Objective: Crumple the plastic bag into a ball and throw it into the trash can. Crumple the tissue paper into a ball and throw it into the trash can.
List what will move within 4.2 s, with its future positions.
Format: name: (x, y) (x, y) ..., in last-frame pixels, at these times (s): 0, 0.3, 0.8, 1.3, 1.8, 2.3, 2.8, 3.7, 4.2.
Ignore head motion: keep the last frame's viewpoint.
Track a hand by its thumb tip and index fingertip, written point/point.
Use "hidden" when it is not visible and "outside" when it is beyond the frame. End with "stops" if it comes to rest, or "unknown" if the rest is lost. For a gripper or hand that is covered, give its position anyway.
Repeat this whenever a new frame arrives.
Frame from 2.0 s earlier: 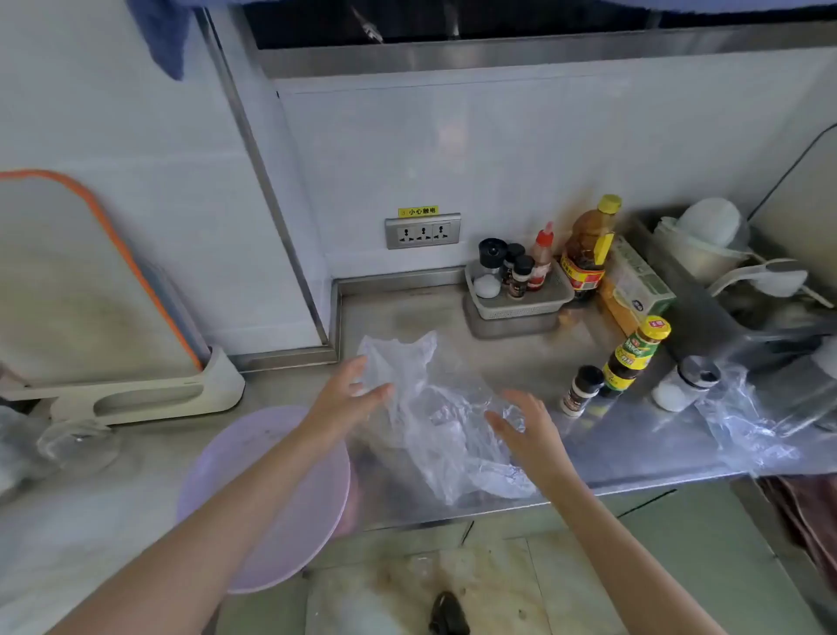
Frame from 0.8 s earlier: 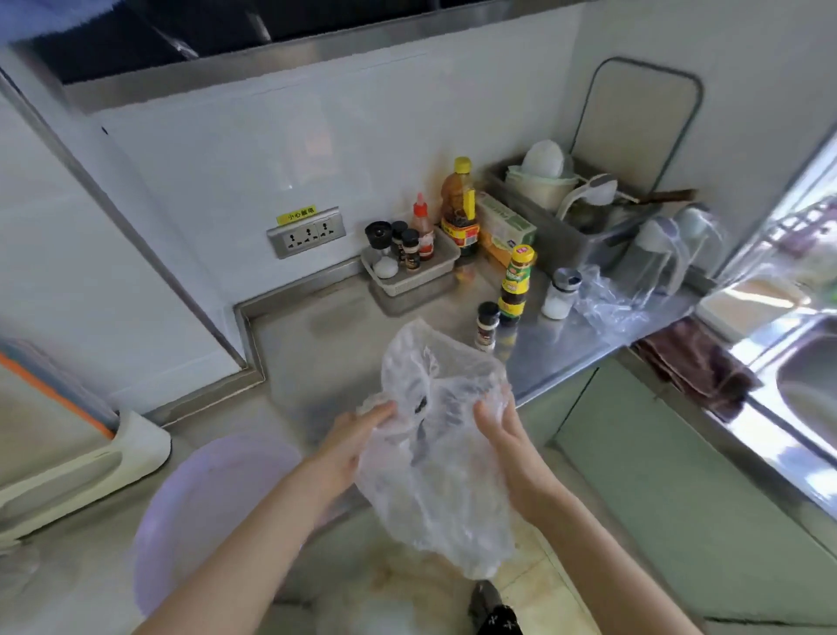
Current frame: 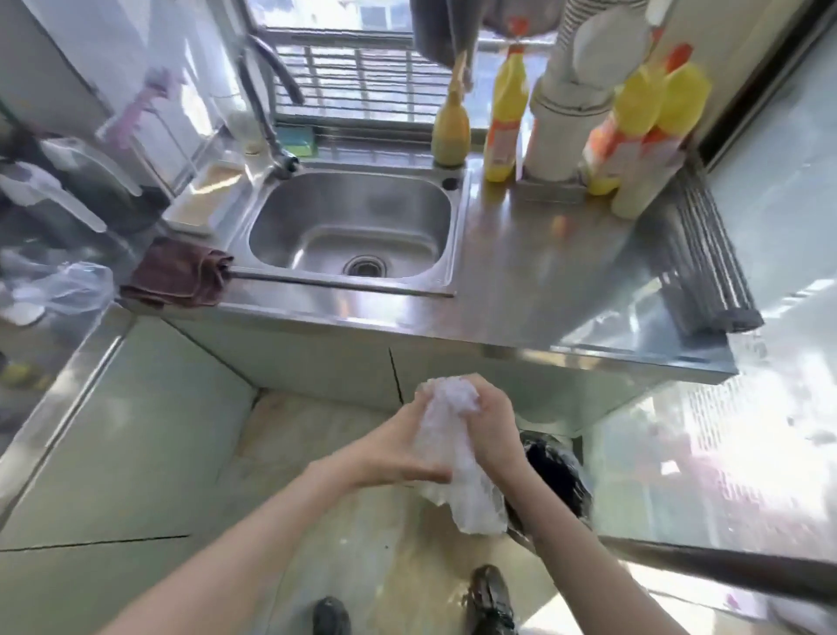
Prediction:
large clear plastic bag: (458, 452) (543, 453) (534, 480) (526, 502) stops
left hand: (466, 476)/(464, 385) (542, 448)/(545, 441) (509, 473)/(511, 465) (524, 464)/(520, 447) (567, 423)/(551, 394) (112, 571)/(57, 532) unknown
right hand: (441, 400)/(435, 401) (540, 471)/(547, 432) (545, 489)/(544, 480) (531, 473)/(540, 461) (568, 410)/(565, 385) (123, 542)/(105, 497) outside outside outside

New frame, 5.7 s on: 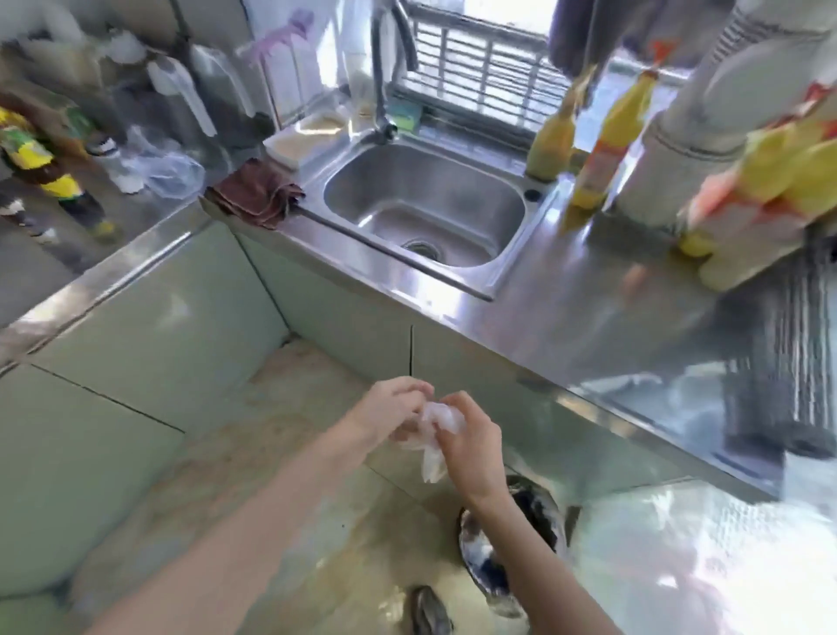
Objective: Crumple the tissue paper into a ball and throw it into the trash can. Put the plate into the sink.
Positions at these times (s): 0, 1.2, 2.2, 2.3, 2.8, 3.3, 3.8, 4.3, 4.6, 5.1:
white tissue paper: (434, 432) (513, 525) hidden hidden hidden hidden hidden hidden hidden hidden
stacked purple and pink plates: outside outside outside outside outside outside outside (100, 196) (236, 172) (383, 167)
left hand: (415, 400)/(437, 389) (417, 401)/(417, 382) outside outside outside outside outside (28, 206)/(38, 206) (176, 170)/(175, 168) (331, 141)/(334, 158)
right hand: (436, 414)/(436, 417) (432, 410)/(423, 393) outside outside outside outside outside (176, 219)/(165, 215) (303, 206)/(293, 198) (420, 216)/(416, 211)

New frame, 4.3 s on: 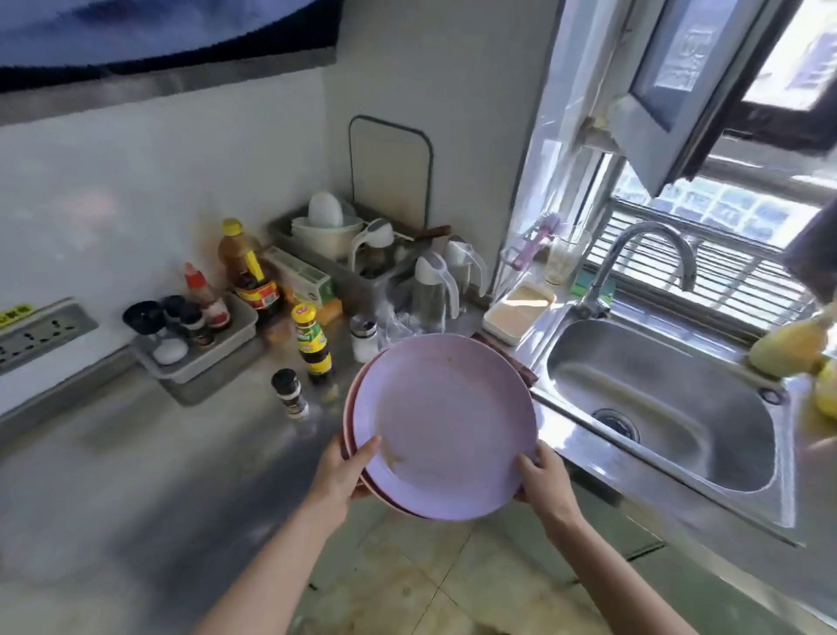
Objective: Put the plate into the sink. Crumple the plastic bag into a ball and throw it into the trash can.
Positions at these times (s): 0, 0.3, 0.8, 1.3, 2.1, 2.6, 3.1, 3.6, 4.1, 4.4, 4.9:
stacked purple and pink plates: (443, 427) (547, 402) (653, 395) (646, 417) (616, 442) (613, 414) stops
left hand: (383, 437)/(377, 429) (498, 394)/(494, 391) (613, 356)/(597, 363) (607, 407)/(602, 401) (598, 429)/(570, 414) (622, 361)/(597, 347) (481, 324)/(451, 308) (320, 373)/(294, 361) (321, 351)/(312, 336) (309, 351)/(299, 338) (313, 347)/(302, 335)
right hand: (520, 460)/(505, 453) (624, 442)/(611, 431) (717, 446)/(711, 440) (699, 445)/(693, 438) (674, 470)/(672, 459) (657, 380)/(655, 369) (514, 315)/(507, 306) (372, 340)/(364, 325) (390, 354)/(410, 324) (366, 337)/(374, 303) (360, 343)/(367, 313)

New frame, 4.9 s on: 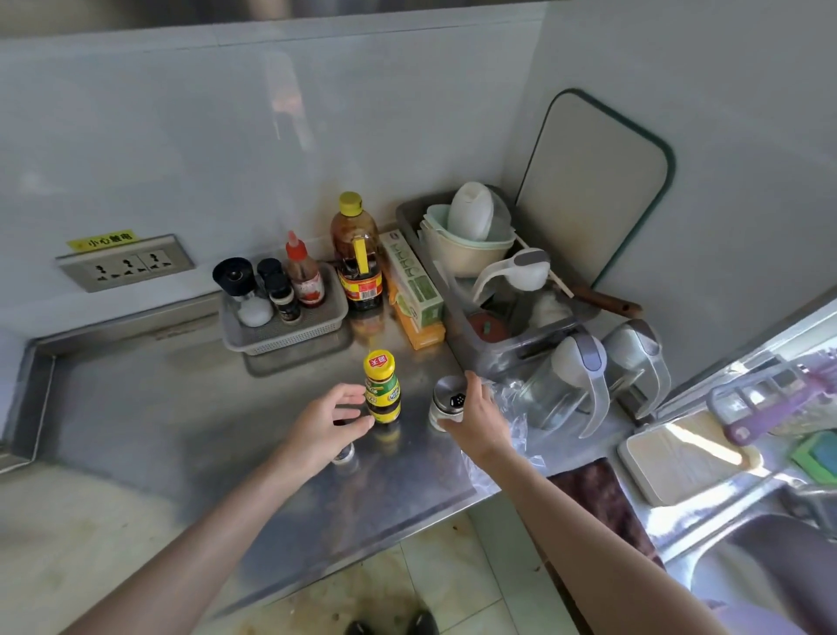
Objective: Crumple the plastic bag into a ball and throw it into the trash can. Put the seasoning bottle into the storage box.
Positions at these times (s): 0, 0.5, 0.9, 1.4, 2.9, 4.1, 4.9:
small clear plastic bag: (507, 439) (497, 424) outside outside outside hidden hidden
small black-capped spice shaker: (343, 450) (343, 450) (343, 450) (343, 450) (343, 450) (343, 450) (331, 430)
left hand: (372, 419)/(369, 391) (396, 439)/(395, 411) outside/(576, 593) outside outside (275, 569)/(275, 533) (341, 431)/(329, 418)
right hand: (439, 417)/(466, 374) (526, 460)/(504, 430) (583, 618)/(579, 598) outside outside (388, 537)/(392, 496) (367, 388)/(381, 375)

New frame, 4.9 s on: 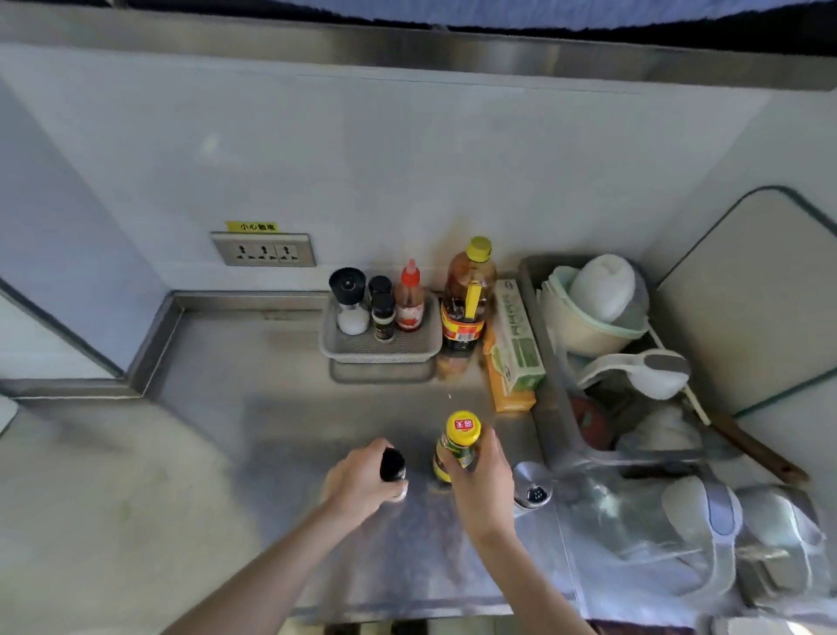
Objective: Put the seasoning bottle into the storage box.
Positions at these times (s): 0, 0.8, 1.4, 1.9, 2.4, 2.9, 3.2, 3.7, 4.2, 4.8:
small black-capped spice shaker: (392, 473) (350, 320) (350, 318) (344, 325) stops
yellow-capped sauce bottle with green and yellow label: (456, 446) (424, 305) (419, 315) stops
salt shaker with metal lid: (528, 488) (528, 488) (528, 488) (528, 488) (528, 488) (523, 491) (511, 481) (384, 333) (366, 322) (361, 323)
left hand: (403, 479)/(394, 459) (363, 323)/(352, 308) (362, 322)/(349, 302) (357, 325)/(337, 309) (420, 383)/(420, 348) (456, 453)/(457, 428) (431, 448)/(433, 426) (338, 369)/(337, 353) (334, 385)/(341, 345) (331, 381)/(344, 345)
right hand: (443, 448)/(461, 439) (409, 295)/(427, 288) (409, 315)/(437, 292) (437, 349)/(467, 328) (493, 414)/(499, 393) (509, 503)/(552, 465) (495, 485)/(521, 461) (371, 340)/(398, 311) (353, 332)/(384, 309) (348, 345)/(376, 324)

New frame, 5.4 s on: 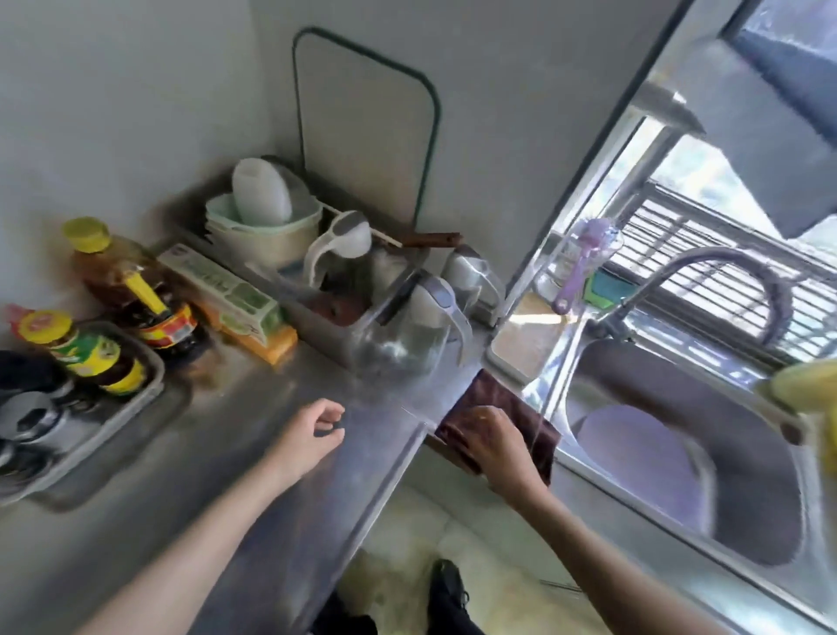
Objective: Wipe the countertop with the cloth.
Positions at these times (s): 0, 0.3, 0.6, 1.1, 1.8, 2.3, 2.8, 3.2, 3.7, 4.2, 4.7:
dark brown cloth: (504, 429) (504, 429) (493, 434) (558, 435) (762, 552) outside outside outside outside outside outside
left hand: (338, 435)/(342, 416) (426, 430)/(428, 415) (458, 425)/(459, 413) (559, 389)/(541, 402) (787, 525)/(781, 520) outside outside outside outside outside (824, 548)/(797, 512)
right hand: (464, 429)/(467, 423) (534, 415)/(541, 407) (512, 415)/(521, 414) (584, 421)/(559, 411) (756, 560)/(778, 532) outside outside outside outside outside outside

